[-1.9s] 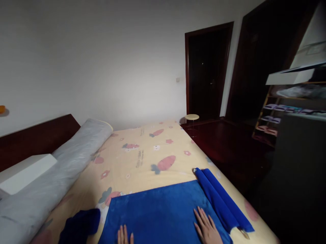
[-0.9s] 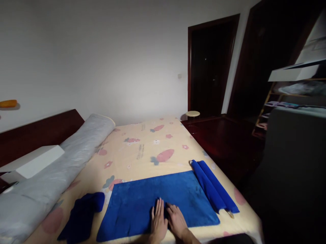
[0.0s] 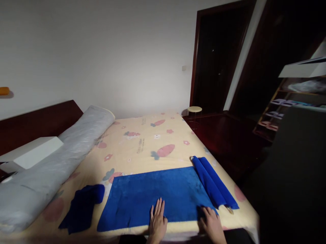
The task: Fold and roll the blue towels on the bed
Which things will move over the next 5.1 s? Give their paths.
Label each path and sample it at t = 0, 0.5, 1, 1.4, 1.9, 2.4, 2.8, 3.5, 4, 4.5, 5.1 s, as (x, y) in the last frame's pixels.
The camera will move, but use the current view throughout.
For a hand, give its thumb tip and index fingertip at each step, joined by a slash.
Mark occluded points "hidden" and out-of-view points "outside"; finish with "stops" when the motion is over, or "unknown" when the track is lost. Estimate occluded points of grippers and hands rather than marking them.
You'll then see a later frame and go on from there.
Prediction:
left hand: (162, 220)/(163, 201) (162, 220)/(164, 201) (161, 221)/(163, 201) (146, 214)/(145, 199) unknown
right hand: (203, 217)/(199, 209) (181, 211)/(174, 205) (187, 213)/(181, 205) (198, 211)/(195, 207) (198, 211)/(194, 206) (168, 212)/(160, 198) (193, 210)/(186, 199) (172, 207)/(164, 194) (196, 203)/(193, 195) (164, 196)/(159, 186) (186, 191)/(185, 184)

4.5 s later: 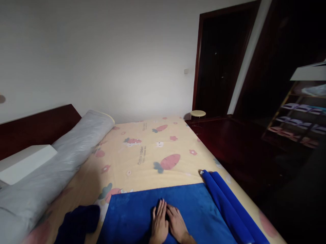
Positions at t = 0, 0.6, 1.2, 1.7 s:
blue towel: (161, 222) (162, 221) (160, 215) (158, 213)
left hand: (160, 223)/(165, 203) (123, 224)/(124, 210) (148, 208)/(151, 194) (122, 204)/(118, 194)
right hand: (170, 222)/(164, 207) (197, 215)/(195, 205) (179, 203)/(175, 194) (196, 193)/(200, 185)

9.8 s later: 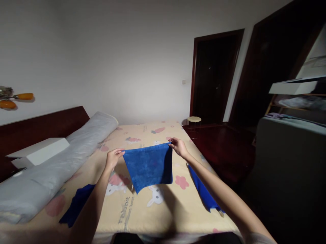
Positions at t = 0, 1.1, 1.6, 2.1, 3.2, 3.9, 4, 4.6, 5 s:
blue towel: (151, 167) (151, 167) (152, 159) (158, 181) (161, 195) stops
left hand: (126, 152)/(124, 150) (125, 151)/(124, 155) (130, 145)/(130, 148) (140, 194)/(138, 200) (144, 225)/(139, 227) (156, 220)/(157, 206) (153, 219)/(155, 206) (154, 223)/(157, 209) (158, 220)/(161, 206)
right hand: (168, 144)/(168, 142) (170, 143)/(176, 149) (167, 136)/(169, 143) (177, 181)/(181, 187) (187, 220)/(191, 222) (175, 219)/(172, 208) (178, 219)/(176, 207) (175, 227)/(171, 215) (169, 223)/(162, 211)

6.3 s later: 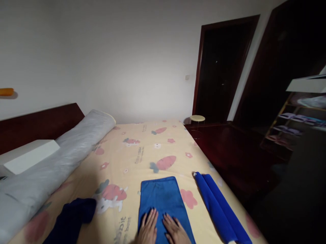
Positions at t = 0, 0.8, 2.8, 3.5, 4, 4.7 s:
left hand: (154, 227)/(159, 215) (157, 209)/(160, 199) (150, 235)/(150, 222) outside/(154, 243) outside unknown
right hand: (167, 236)/(162, 220) (166, 212)/(162, 200) (183, 238)/(180, 221) outside/(178, 243) outside outside

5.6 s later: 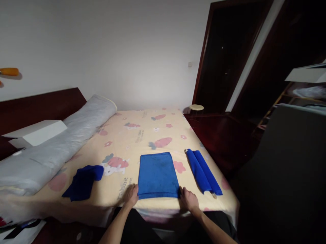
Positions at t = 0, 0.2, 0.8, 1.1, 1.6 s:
right hand: (183, 195)/(181, 191) (183, 195)/(178, 193) (152, 213)/(149, 199) (154, 211)/(150, 197) (162, 211)/(155, 198)

